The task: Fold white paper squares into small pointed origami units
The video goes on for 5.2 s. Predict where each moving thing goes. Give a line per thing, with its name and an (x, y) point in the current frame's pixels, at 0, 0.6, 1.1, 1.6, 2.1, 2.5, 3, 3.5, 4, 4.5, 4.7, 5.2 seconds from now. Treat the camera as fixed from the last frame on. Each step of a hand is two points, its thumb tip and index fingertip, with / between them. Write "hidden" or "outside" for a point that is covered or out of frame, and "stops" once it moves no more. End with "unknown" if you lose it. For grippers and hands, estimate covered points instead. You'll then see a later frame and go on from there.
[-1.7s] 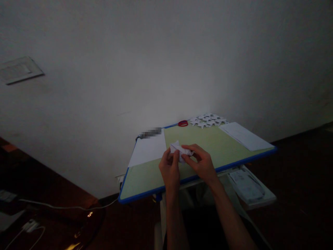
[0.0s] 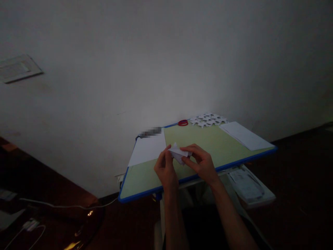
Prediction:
white folded origami paper: (178, 153) (179, 152) (179, 152) (179, 151) (180, 147) (181, 147) stops
left hand: (169, 151)/(170, 147) (171, 152)/(171, 148) (170, 152)/(170, 148) (171, 151)/(171, 146) (172, 151)/(169, 146) (174, 151)/(170, 147) (177, 154)/(174, 148) (177, 155)/(175, 150) stops
right hand: (183, 158)/(180, 150) (184, 157)/(180, 148) (184, 157)/(180, 147) (186, 155)/(181, 145) (187, 151)/(190, 139) (183, 156)/(184, 142) (185, 156)/(182, 147) (185, 156)/(182, 150) (183, 158)/(182, 152) stops

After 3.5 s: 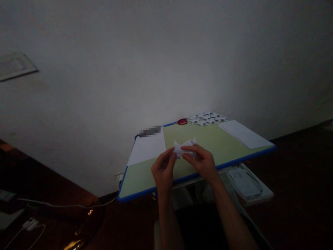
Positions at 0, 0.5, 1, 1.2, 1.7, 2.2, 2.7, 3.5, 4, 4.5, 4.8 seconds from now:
left hand: (177, 154)/(174, 149) (176, 156)/(173, 150) (177, 155)/(174, 151) (177, 155)/(175, 151) (176, 155)/(173, 151) (175, 155)/(172, 150) (175, 155)/(170, 147) (171, 153)/(172, 149) (173, 152)/(172, 152) (172, 152)/(166, 145) (178, 155)/(177, 152)
right hand: (184, 155)/(182, 149) (183, 157)/(181, 152) (183, 154)/(182, 153) (183, 153)/(182, 153) (182, 155)/(181, 153) (182, 156)/(180, 147) (183, 154)/(180, 150) (183, 153)/(180, 149) (183, 154)/(184, 143) (182, 155)/(191, 133) (181, 159)/(189, 134)

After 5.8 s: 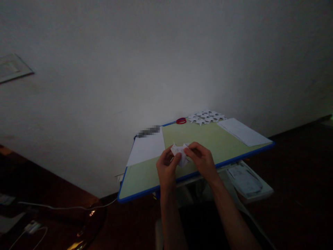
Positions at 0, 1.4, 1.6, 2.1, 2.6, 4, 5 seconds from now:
white folded origami paper: (181, 152) (180, 156) (176, 152) (172, 149) (175, 149) (177, 151) (178, 150)
left hand: (180, 154)/(174, 146) (181, 153)/(179, 152) (176, 150)/(174, 152) (173, 150)/(172, 149) (175, 150)/(173, 149) (178, 151)/(176, 150) (183, 151)/(178, 146)
right hand: (185, 150)/(187, 154) (183, 150)/(184, 152) (183, 150)/(183, 150) (180, 153)/(178, 153) (180, 152)/(180, 154) (182, 152)/(181, 149) (183, 149)/(184, 150)

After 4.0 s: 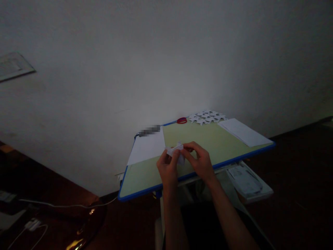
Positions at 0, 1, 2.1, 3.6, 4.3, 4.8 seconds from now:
white folded origami paper: (177, 151) (178, 149) (190, 151) (186, 147) (181, 152) (182, 152)
left hand: (178, 150)/(176, 149) (183, 151)/(178, 145) (193, 160)/(189, 159) unknown
right hand: (182, 151)/(181, 149) (184, 148)/(184, 150) (186, 153)/(183, 148) (196, 142)/(184, 136) (186, 147)/(178, 140) (188, 146)/(178, 139)

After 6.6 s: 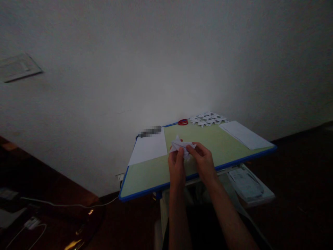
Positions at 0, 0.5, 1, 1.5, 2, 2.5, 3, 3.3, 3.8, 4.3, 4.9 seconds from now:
left hand: (181, 148)/(181, 141) (184, 148)/(185, 149) (179, 148)/(179, 147) stops
right hand: (187, 147)/(187, 146) (189, 147)/(190, 148) (187, 152)/(186, 147) (185, 153)/(184, 143) (184, 154)/(181, 146) (183, 155)/(181, 147) (183, 154)/(182, 148) (182, 157)/(183, 153) (180, 159)/(180, 158) (182, 154)/(183, 157) (182, 154)/(184, 157)

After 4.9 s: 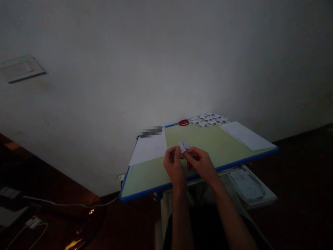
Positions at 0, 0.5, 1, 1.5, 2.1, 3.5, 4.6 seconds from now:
left hand: (178, 148)/(178, 149) (179, 148)/(179, 149) (175, 148)/(176, 148) (176, 148)/(176, 147) (181, 147)/(179, 146) (173, 148)/(169, 146) (179, 148)/(178, 148)
right hand: (183, 154)/(185, 157) (183, 153)/(185, 155) (190, 149)/(195, 143) (184, 153)/(190, 137) (186, 150)/(190, 138) (183, 152)/(186, 147) (187, 154)/(187, 155)

